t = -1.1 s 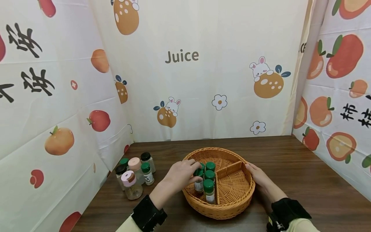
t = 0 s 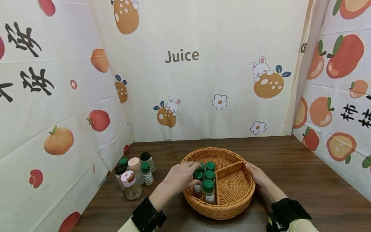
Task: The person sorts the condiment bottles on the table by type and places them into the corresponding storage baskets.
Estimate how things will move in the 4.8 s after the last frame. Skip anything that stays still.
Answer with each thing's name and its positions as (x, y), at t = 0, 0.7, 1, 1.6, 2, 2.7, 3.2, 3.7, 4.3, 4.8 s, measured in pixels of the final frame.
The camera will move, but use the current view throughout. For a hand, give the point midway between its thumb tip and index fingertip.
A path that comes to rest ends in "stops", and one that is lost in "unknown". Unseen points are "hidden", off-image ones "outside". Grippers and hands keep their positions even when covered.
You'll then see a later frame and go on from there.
green-capped spice bottle: (147, 174) (147, 174) (147, 174) (147, 174) (147, 174) (147, 174) (147, 174) (147, 176) (148, 176) (156, 170)
left hand: (202, 177) (195, 176) (191, 178) (185, 180) (181, 180) (161, 172) (150, 168) (148, 169) (147, 170) (154, 161)

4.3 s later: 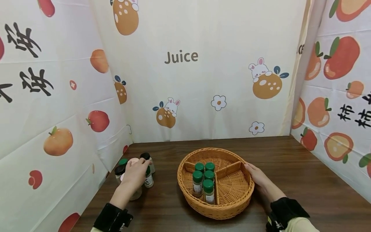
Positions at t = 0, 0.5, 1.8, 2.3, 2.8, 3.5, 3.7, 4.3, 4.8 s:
green-capped spice bottle: (148, 177) (156, 171) (177, 171) (186, 176) (190, 181) (197, 186) (198, 188) stops
left hand: (147, 170) (154, 162) (178, 162) (188, 167) (194, 172) (200, 180) (201, 183) stops

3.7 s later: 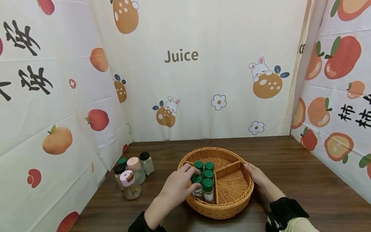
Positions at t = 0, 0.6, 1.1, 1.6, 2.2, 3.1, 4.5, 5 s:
left hand: (200, 182) (201, 184) (200, 185) (198, 184) (188, 180) (144, 175) (132, 178) (133, 177)

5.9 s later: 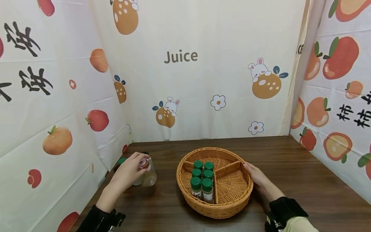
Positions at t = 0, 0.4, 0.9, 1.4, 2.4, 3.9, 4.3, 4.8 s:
glass jar with lilac-pink lid: (147, 173) (158, 162) (175, 151) (192, 146) (195, 152) stops
left hand: (147, 165) (159, 155) (177, 144) (195, 140) (198, 149) (165, 153) (145, 154) (137, 158)

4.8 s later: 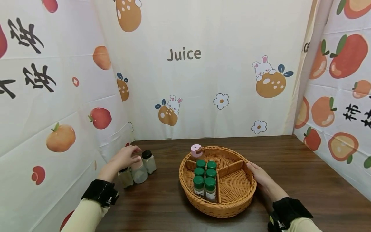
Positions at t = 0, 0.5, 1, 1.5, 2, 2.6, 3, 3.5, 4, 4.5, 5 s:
frosted bottle with peach cap: (139, 171) (139, 170) (139, 170) (140, 171) (144, 167) (151, 160) (157, 155) (167, 148) (180, 143) (192, 139) (200, 139)
left hand: (140, 157) (140, 160) (140, 163) (141, 163) (145, 159) (152, 152) (157, 147) (168, 139) (182, 134) (193, 131) (202, 131)

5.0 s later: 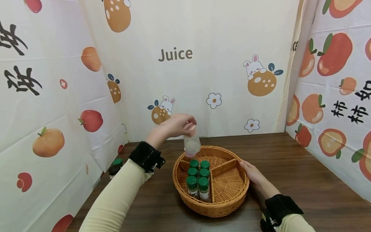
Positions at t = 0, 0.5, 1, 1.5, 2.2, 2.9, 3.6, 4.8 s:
frosted bottle with peach cap: (191, 139) (197, 142) (203, 142) (204, 145) (205, 152) (206, 155) stops
left hand: (194, 131) (200, 134) (206, 134) (208, 137) (207, 145) (209, 153) (198, 149) (162, 148)

